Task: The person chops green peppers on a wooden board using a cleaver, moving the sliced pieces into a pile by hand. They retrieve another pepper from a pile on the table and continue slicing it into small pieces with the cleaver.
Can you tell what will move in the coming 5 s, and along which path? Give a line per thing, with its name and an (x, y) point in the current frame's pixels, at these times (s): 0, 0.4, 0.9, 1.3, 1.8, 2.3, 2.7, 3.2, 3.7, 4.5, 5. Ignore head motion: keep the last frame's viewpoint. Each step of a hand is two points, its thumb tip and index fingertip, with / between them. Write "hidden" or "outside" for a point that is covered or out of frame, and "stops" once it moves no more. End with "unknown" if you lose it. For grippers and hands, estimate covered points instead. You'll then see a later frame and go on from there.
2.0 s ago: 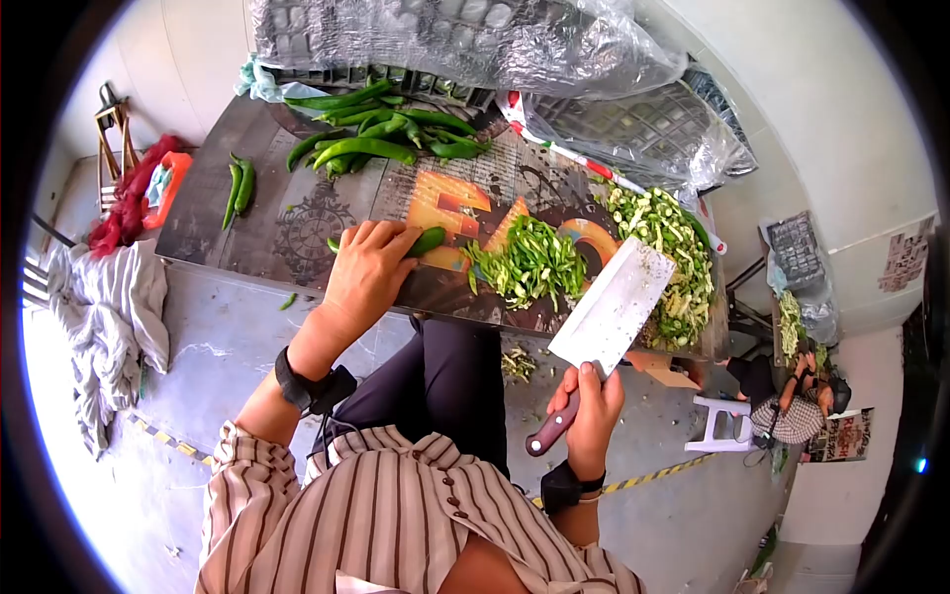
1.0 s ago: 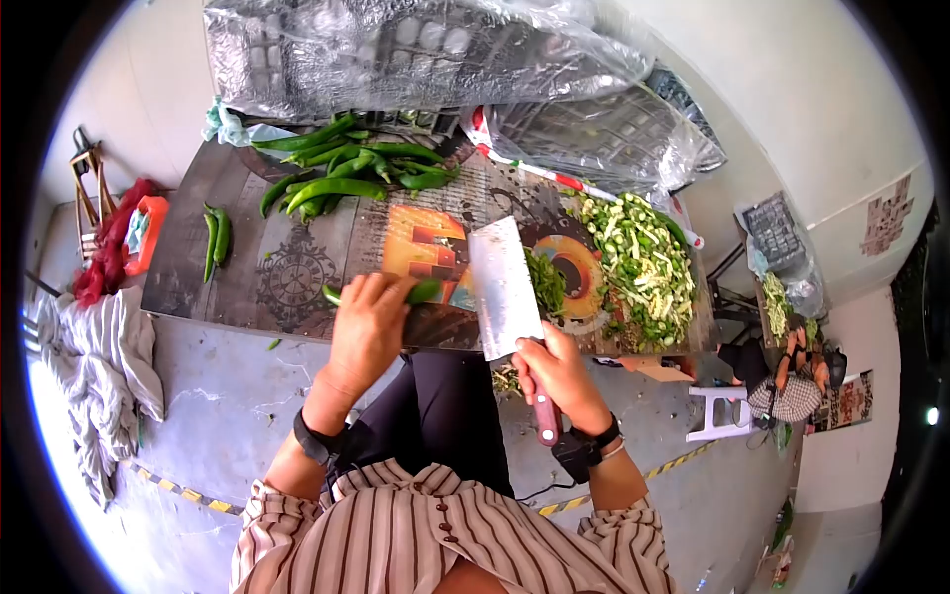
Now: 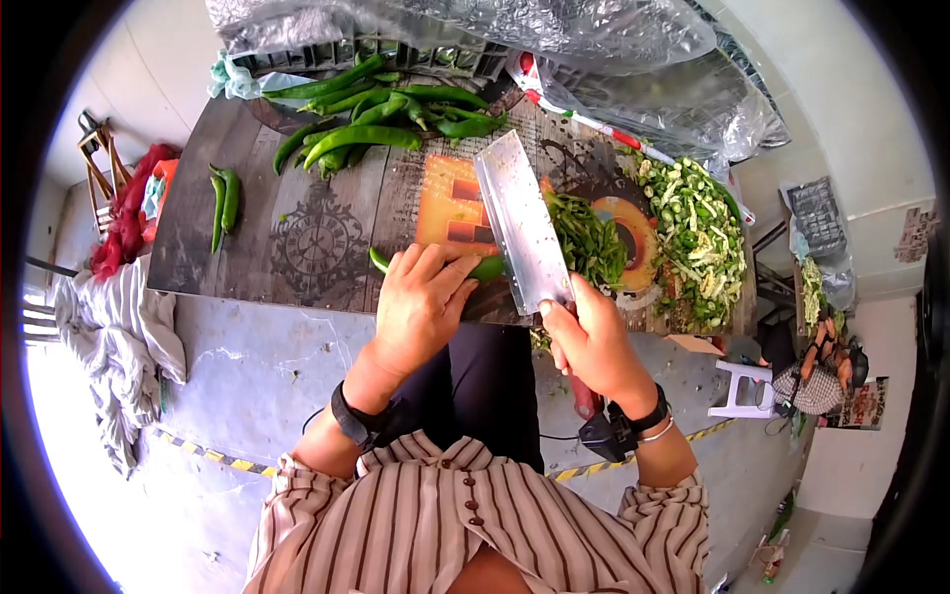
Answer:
cleaver with reddish-brown handle: (524, 226) (512, 209) (499, 207) (530, 232) (687, 280) (712, 353) (673, 333) (539, 293) (524, 290) (516, 282) (507, 284)
long green pepper: (439, 267) (439, 267) (439, 270) (425, 259) (419, 248) (419, 248) (427, 240) (412, 240) (413, 240) (411, 242) (414, 255)
left hand: (467, 285)/(475, 259) (467, 285)/(476, 259) (467, 290)/(479, 263) (457, 270)/(469, 239) (513, 258)/(528, 234) (649, 210)/(671, 175) (468, 265)/(479, 219) (436, 255)/(444, 227) (433, 255)/(443, 227) (432, 256)/(447, 228) (414, 265)/(426, 231)
right hand: (542, 310)/(553, 312) (539, 283)/(544, 289) (520, 278)/(531, 287) (547, 300)/(553, 307) (676, 343)/(670, 350) (694, 399)/(687, 401) (665, 384)/(658, 389) (549, 348)/(535, 352) (540, 346)/(520, 342) (533, 337)/(514, 334) (526, 337)/(514, 343)

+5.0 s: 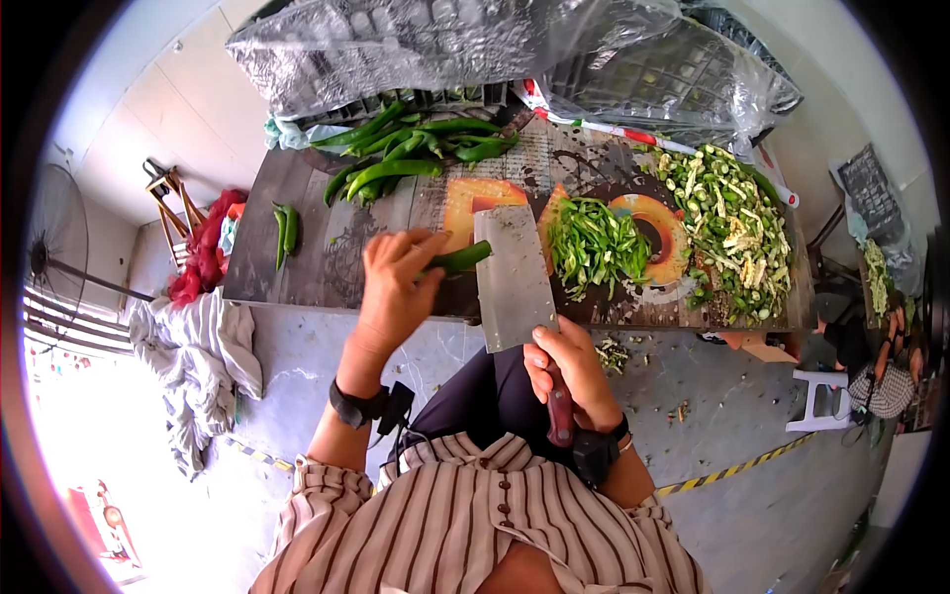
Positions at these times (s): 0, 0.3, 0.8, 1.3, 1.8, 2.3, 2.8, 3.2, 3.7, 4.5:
cleaver with reddish-brown handle: (515, 281) (511, 278) (500, 281) (481, 287) (461, 282) (455, 279) (435, 272) (418, 267) (593, 244) (622, 278)
long green pepper: (439, 264) (438, 265) (438, 266) (441, 264) (440, 265) (443, 264) (444, 258) (441, 256) (442, 253) (457, 255)
left hand: (435, 270)/(440, 240) (412, 278)/(414, 257) (412, 276)/(414, 259) (414, 278)/(414, 261) (407, 278)/(408, 258) (389, 270)/(389, 254) (390, 272)/(390, 259) (389, 271)/(389, 257) (397, 272)/(396, 240) (463, 263)/(479, 247)
right hand: (536, 330)/(527, 337) (537, 326)/(521, 330) (528, 329)/(516, 333) (506, 338)/(495, 340) (484, 334)/(488, 343) (478, 333)/(481, 343) (456, 324)/(459, 335) (438, 313)/(442, 325) (597, 313)/(599, 337) (623, 338)/(622, 358)

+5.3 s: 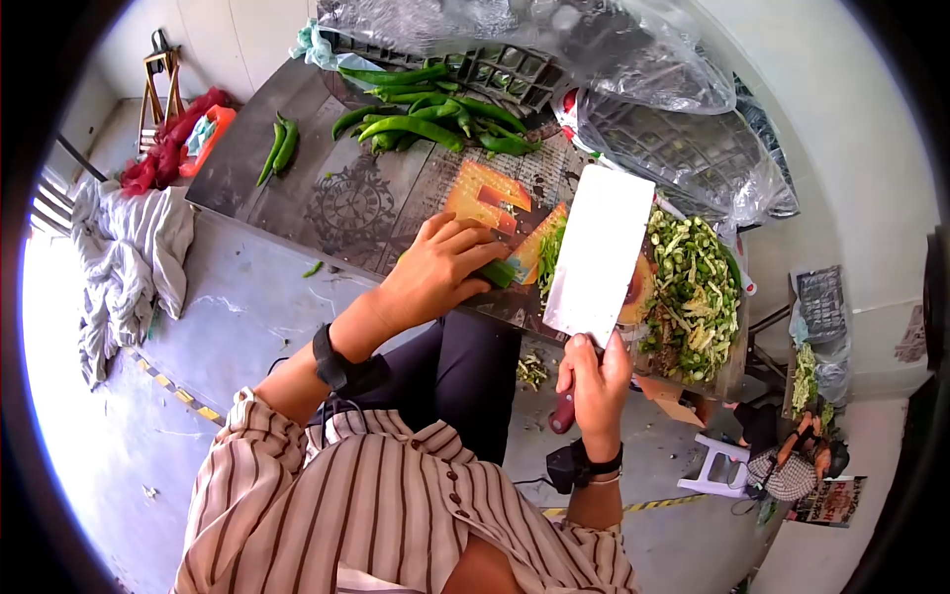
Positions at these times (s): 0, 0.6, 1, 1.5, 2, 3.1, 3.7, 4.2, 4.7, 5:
cleaver with reddish-brown handle: (598, 255) (533, 245) (506, 230) (502, 232) (494, 240) (510, 201) (502, 236) (501, 241) (488, 221) (499, 231)
left hand: (483, 284)/(503, 254) (478, 272)/(481, 261) stops
right hand: (579, 337)/(576, 343) (548, 314)/(556, 320) (543, 302)/(551, 294) (543, 300)/(550, 287) (538, 302)/(547, 290) (536, 267)/(547, 268) (540, 299)/(553, 296) (540, 304)/(551, 299) (525, 281)/(541, 282) (532, 290)/(547, 291)

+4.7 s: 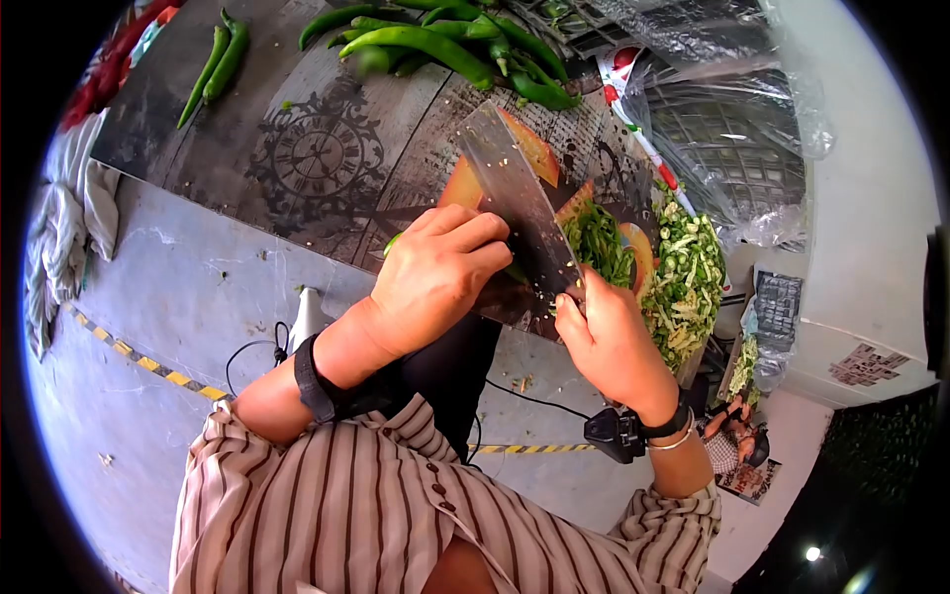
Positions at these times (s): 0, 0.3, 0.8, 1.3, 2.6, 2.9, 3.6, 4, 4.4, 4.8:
cleaver with reddish-brown handle: (518, 205) (527, 219) (564, 187) (521, 217) (508, 195) (516, 190) (601, 232) (577, 230) (524, 235) (523, 222)
left hand: (489, 270)/(499, 260) (487, 268)/(498, 259) (492, 269)/(500, 261) (487, 268)/(499, 259) (486, 264)/(498, 252) (488, 264)/(497, 254) (489, 269)/(525, 259) (473, 276)/(504, 265) (455, 265)/(463, 251) (456, 258)/(458, 251)
right hand: (556, 300)/(572, 301) (562, 311)/(576, 312) (576, 287)/(582, 289) (560, 318)/(572, 316) (544, 291)/(556, 291) (547, 284)/(557, 283) (596, 327)/(597, 329) (573, 332)/(580, 333) (544, 337)/(558, 336) (551, 325)/(565, 323)

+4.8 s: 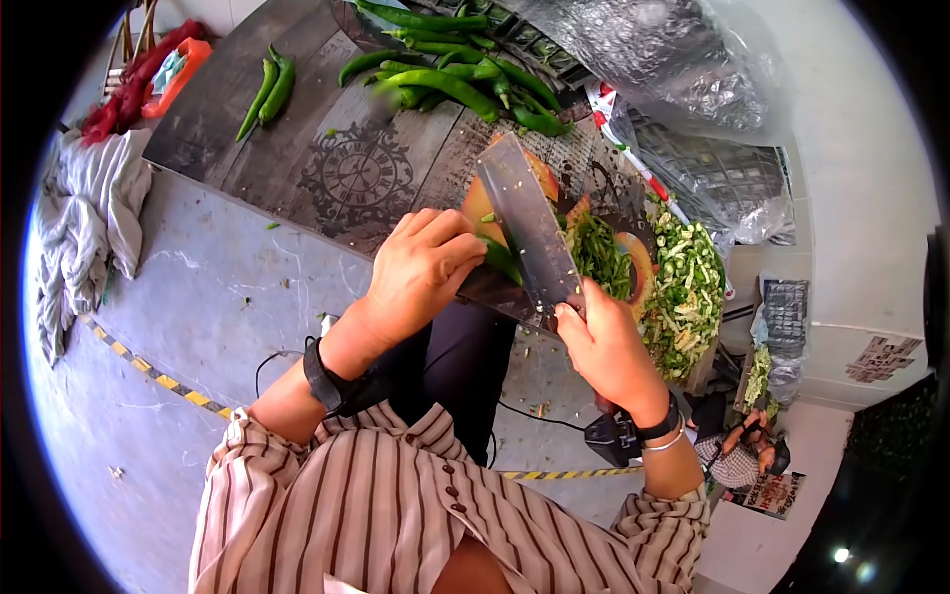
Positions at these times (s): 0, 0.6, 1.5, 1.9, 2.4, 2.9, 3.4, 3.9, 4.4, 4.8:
cleaver with reddish-brown handle: (528, 224) (519, 225) (517, 192) (510, 219) (495, 193) (515, 207) (494, 203) (508, 204) (478, 207) (540, 180)
left hand: (474, 257)/(476, 250) (467, 265)/(489, 249) (465, 266)/(489, 250) (465, 266)/(488, 249) (466, 264)/(489, 246) (469, 264)/(489, 250) (467, 267)/(486, 251) (468, 264)/(485, 251) (464, 267)/(481, 253) (481, 265)/(502, 251)
right hand: (557, 310)/(570, 309) (555, 307)/(570, 305) (549, 271)/(555, 269) (551, 300)/(558, 293) (533, 267)/(543, 270) (556, 292)/(566, 292) (531, 280)/(544, 284) (549, 289)/(560, 292) (526, 283)/(539, 283) (558, 262)/(566, 265)

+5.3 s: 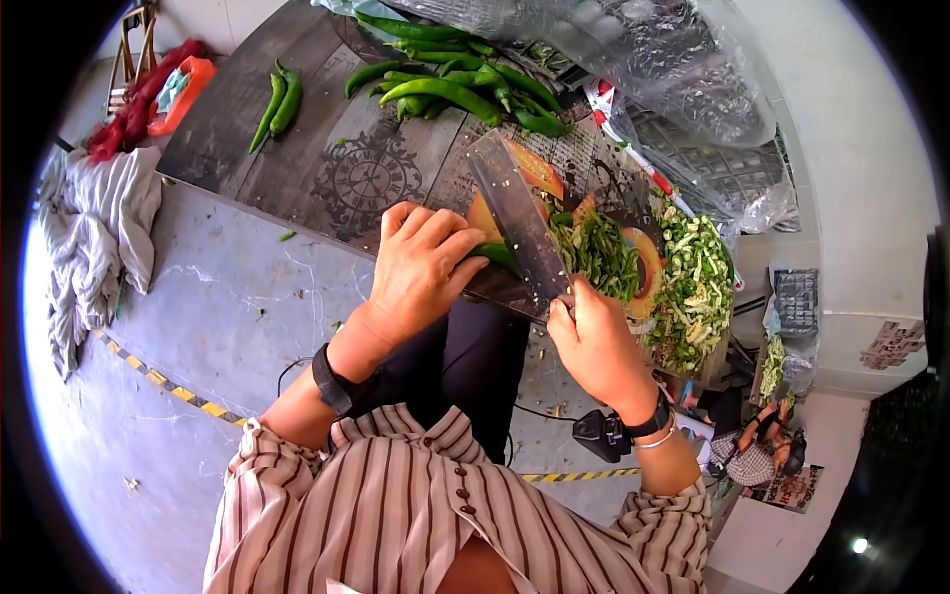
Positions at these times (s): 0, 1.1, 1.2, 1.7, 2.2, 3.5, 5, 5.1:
cleaver with reddish-brown handle: (520, 221) (531, 188) (527, 206) (503, 224) (529, 188) (510, 210) (500, 222) (496, 227)
left hand: (476, 262)/(479, 239) (478, 258)/(475, 248) (480, 258)/(476, 248) (477, 260)/(475, 250) (483, 264)/(486, 247) (475, 266)/(468, 258) stops
right hand: (554, 304)/(561, 300) (560, 270)/(570, 273) (562, 288)/(571, 289) (548, 293)/(557, 292) (562, 271)/(571, 273) (559, 288)/(572, 288) (547, 297)/(558, 299) (546, 301)/(556, 301)

